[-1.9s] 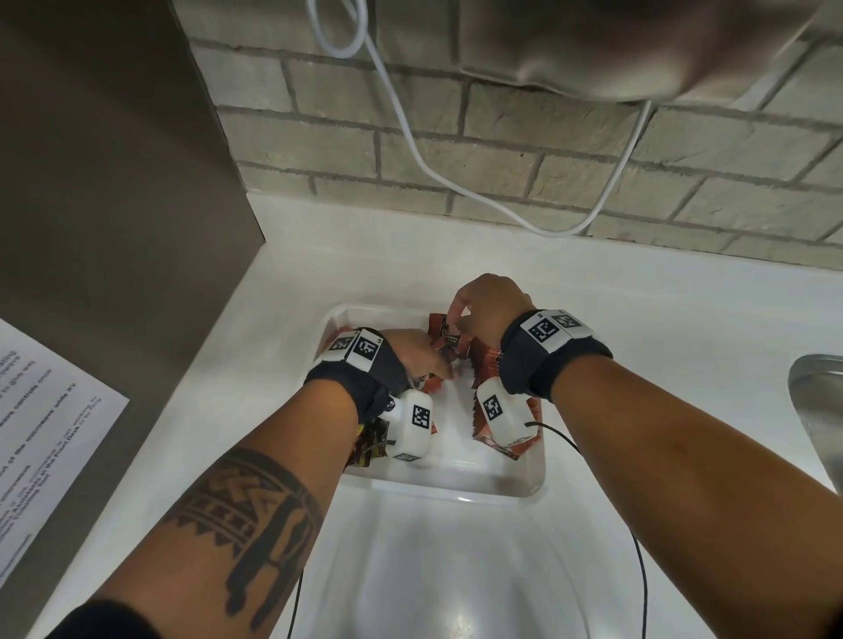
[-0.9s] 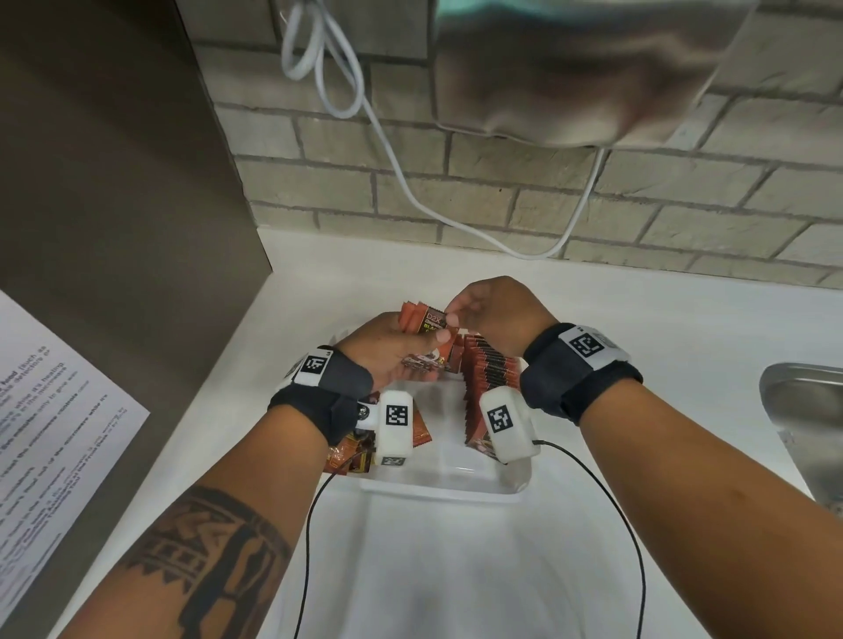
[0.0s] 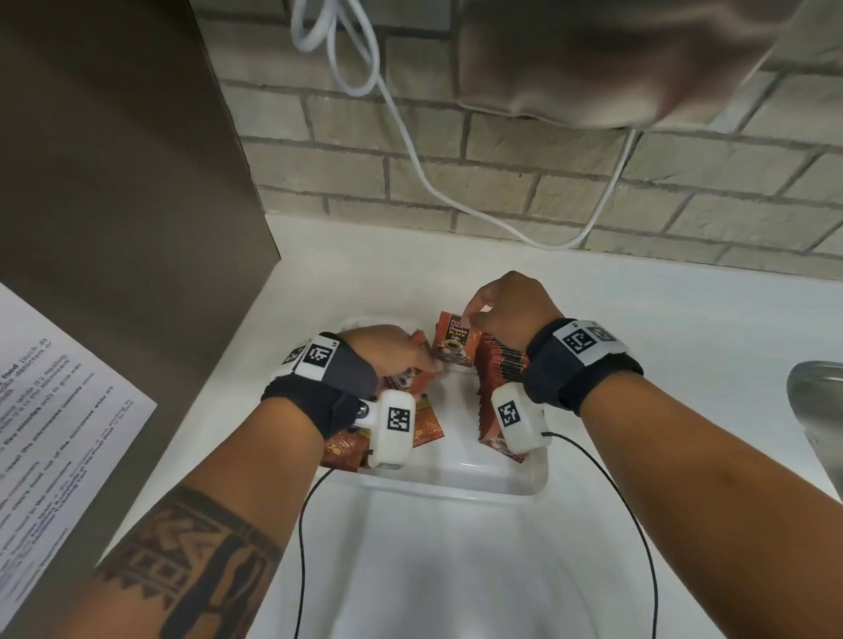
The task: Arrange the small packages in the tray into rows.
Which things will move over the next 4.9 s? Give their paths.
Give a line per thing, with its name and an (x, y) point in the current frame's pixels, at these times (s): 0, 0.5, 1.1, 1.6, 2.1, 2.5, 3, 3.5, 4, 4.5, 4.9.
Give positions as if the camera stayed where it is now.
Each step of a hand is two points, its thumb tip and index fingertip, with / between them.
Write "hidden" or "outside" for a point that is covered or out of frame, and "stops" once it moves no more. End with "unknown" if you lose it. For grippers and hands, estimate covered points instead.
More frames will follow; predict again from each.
orange coffee sachet: hidden hidden hidden (439, 331) (452, 326) (458, 344) (454, 349) (455, 350) hidden hidden hidden
orange coffee sachet: hidden hidden hidden hidden (423, 319) (415, 357) (431, 396) (431, 396) (446, 331) (455, 321) (457, 350)
left hand: (442, 360)/(428, 360) (461, 379)/(442, 382) (458, 381)/(443, 383) (456, 352)/(457, 341) (466, 361)/(465, 335) (443, 379)/(409, 389) (462, 387)/(447, 388) (460, 389)/(440, 390) (465, 350)/(470, 342) (466, 360)/(439, 363) (448, 386)/(453, 380)
right hand: (471, 319)/(464, 324) (471, 334)/(463, 347) (478, 327)/(465, 336) (459, 323)/(457, 324) (461, 305)/(463, 306) (474, 323)/(468, 330) (464, 339)/(462, 342) (476, 335)/(460, 345) (453, 322)/(457, 322) (465, 306)/(468, 306) (476, 335)/(466, 346)

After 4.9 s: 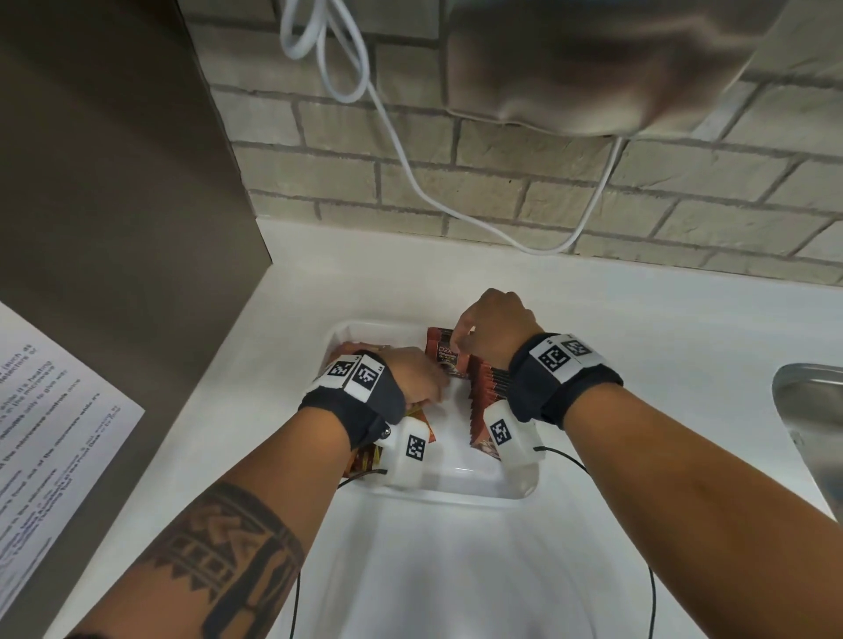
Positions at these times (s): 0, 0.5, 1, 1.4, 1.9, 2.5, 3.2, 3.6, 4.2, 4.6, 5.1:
bunch of orange sachets: hidden hidden hidden hidden hidden hidden hidden (401, 426) (348, 408) (342, 405) (374, 410)
left hand: (439, 390)/(444, 384) (418, 395)/(424, 396) (424, 389)/(432, 389) (421, 393)/(430, 390) (449, 382)/(451, 383) (452, 376)/(452, 381) (448, 377)/(441, 383) (388, 372)/(405, 378) (321, 404)/(348, 376) (312, 405)/(338, 382) (312, 357)/(335, 349)
right hand: (467, 340)/(456, 350) (463, 345)/(455, 356) (468, 341)/(448, 353) (464, 344)/(452, 346) (473, 337)/(458, 339) (473, 340)/(462, 345) (466, 343)/(459, 342) (450, 364)/(434, 374) (337, 431)/(371, 399) (330, 430)/(349, 431) (381, 413)/(393, 403)

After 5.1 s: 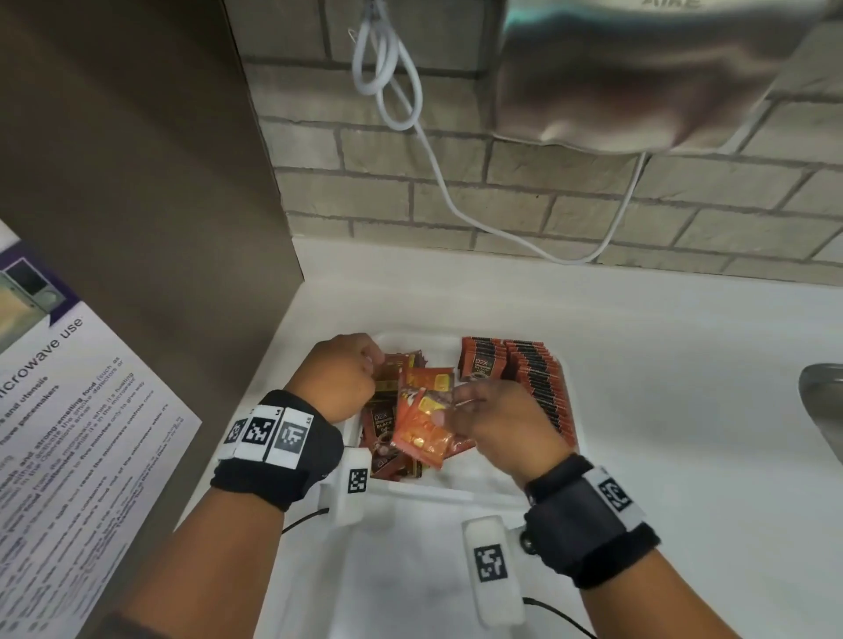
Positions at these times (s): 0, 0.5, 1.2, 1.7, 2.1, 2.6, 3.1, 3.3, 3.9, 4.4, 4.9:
bunch of orange sachets: (424, 415) (437, 368) (407, 374) (408, 378) (410, 379) (421, 364) (481, 384) (477, 393) (463, 368) (452, 363) (438, 369)
few orange sachets: hidden (442, 452) (442, 452) (421, 450) (435, 452) (474, 428) hidden hidden hidden hidden hidden
left hand: (362, 367)/(382, 358) (442, 374)/(440, 339) (410, 380)/(411, 360) (411, 386)/(412, 366) (412, 385)/(413, 367) (425, 374)/(423, 325) (486, 364)/(484, 343) (468, 376)/(466, 352) (467, 357)/(455, 335) (457, 353)/(433, 331) (455, 362)/(431, 336)
right hand: (435, 417)/(444, 407) (476, 386)/(469, 390) (442, 449)/(452, 399) (434, 450)/(448, 429) (438, 431)/(445, 437) (479, 382)/(466, 374) (507, 379)/(500, 361) (498, 382)/(499, 369) (498, 380)/(502, 355) (508, 379)/(525, 356) (508, 366)/(521, 344)

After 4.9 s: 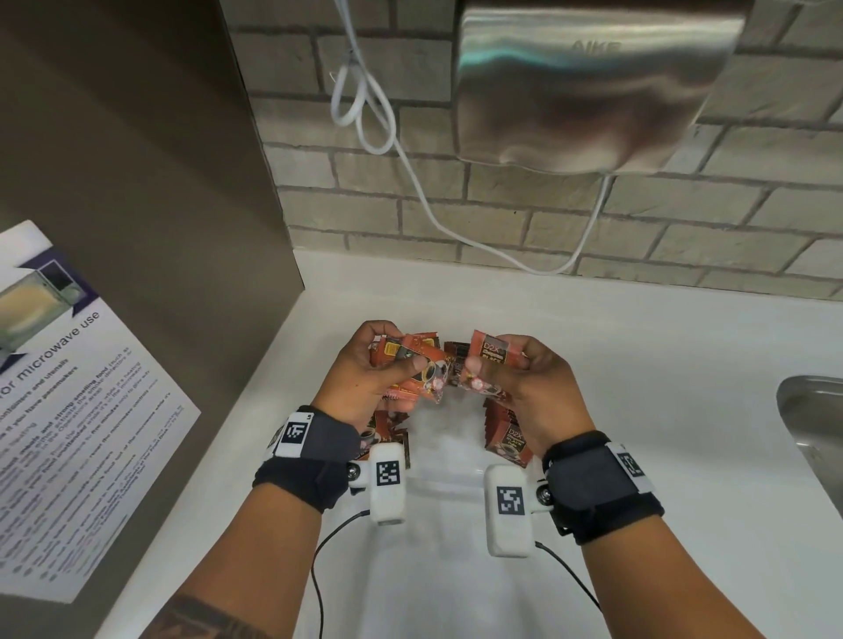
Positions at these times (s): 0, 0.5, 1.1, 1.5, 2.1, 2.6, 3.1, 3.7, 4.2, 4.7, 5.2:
bunch of orange sachets: (410, 366) (428, 382) (430, 377) (443, 373) (442, 368) (451, 379) (449, 391) (445, 375) (441, 372) (451, 370) (450, 358)
left hand: (423, 359)/(403, 336) (443, 385)/(426, 349) (435, 383)/(431, 352) (430, 357)/(424, 344) (422, 357)/(426, 332) (439, 367)/(451, 359) (444, 377)/(442, 383) (434, 347)/(433, 334) (433, 345)/(439, 338) (454, 365)/(447, 330) (456, 364)/(454, 328)
right hand: (469, 363)/(485, 344) (471, 390)/(474, 357) (468, 397)/(453, 359) (466, 366)/(473, 354) (471, 361)/(469, 346) (468, 355)/(463, 354) (443, 384)/(452, 352) (455, 383)/(461, 358) (445, 389)/(449, 354) (453, 395)/(453, 357) (460, 353)/(473, 331)

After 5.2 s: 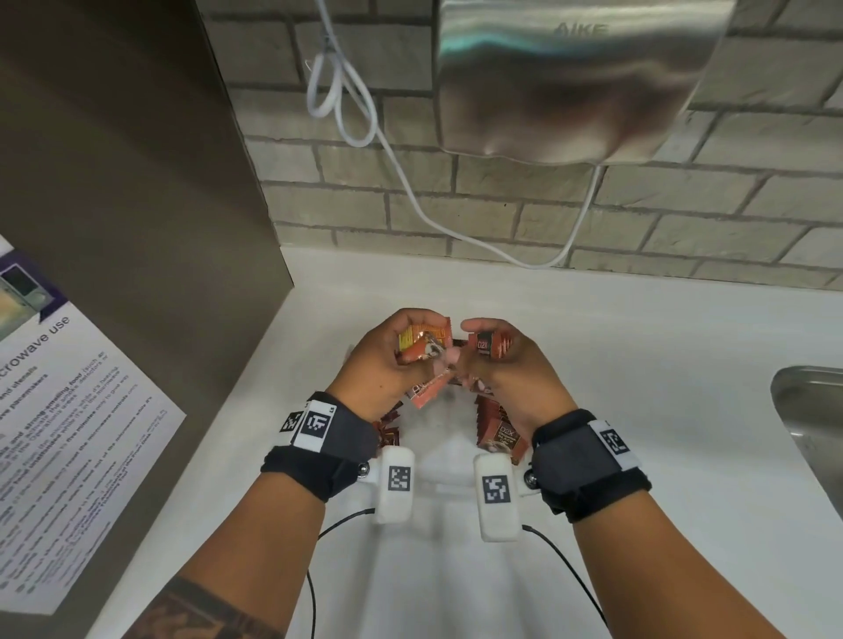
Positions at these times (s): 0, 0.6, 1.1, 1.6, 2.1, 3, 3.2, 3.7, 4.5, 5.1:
bunch of orange sachets: (437, 357) (447, 368) (483, 370) (486, 354) (471, 373) (444, 361) (440, 357) (425, 363) (393, 385) (437, 416)
left hand: (443, 363)/(441, 326) (456, 378)/(435, 312) (425, 350)/(426, 326) (431, 363)/(425, 344) (480, 429)/(471, 311) (455, 336)/(411, 285) (467, 345)/(480, 339) (453, 356)/(459, 339) (415, 395)/(413, 389) (459, 406)/(451, 405)
right hand: (447, 352)/(461, 328) (433, 411)/(423, 381) (461, 336)/(447, 341) (467, 342)/(469, 322) (447, 365)/(435, 356) (449, 362)/(438, 356) (444, 362)/(427, 344) (454, 335)/(459, 322) (466, 331)/(463, 334) (465, 364)/(455, 369)

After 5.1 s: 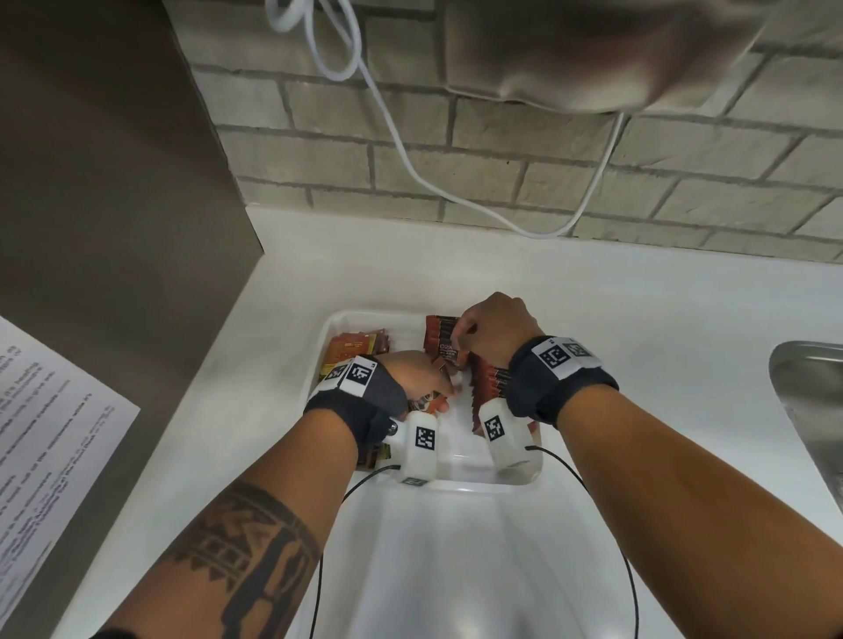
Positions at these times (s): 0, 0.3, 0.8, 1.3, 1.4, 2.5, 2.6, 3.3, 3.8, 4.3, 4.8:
bunch of orange sachets: (429, 401) (431, 397) (429, 399) (430, 376) (429, 377) (428, 409) (428, 407) (428, 408) (431, 367) (404, 386) (425, 414)
left hand: (454, 391)/(444, 389) (457, 383)/(446, 382) (459, 390)/(448, 393) (461, 376)/(465, 360) (459, 384)/(466, 358) (452, 404)/(451, 398) (451, 399)/(446, 394) (450, 399)/(445, 397) (463, 380)/(470, 350) (445, 393)/(435, 394) (453, 402)/(449, 399)
right hand: (462, 346)/(451, 352) (466, 345)/(454, 341) (460, 336)/(455, 331) (447, 354)/(448, 342) (450, 343)/(453, 332) (463, 336)/(460, 339) (462, 336)/(459, 342) (467, 338)/(456, 342) (455, 341)/(458, 335) (473, 321)/(472, 321) (468, 340)/(460, 356)

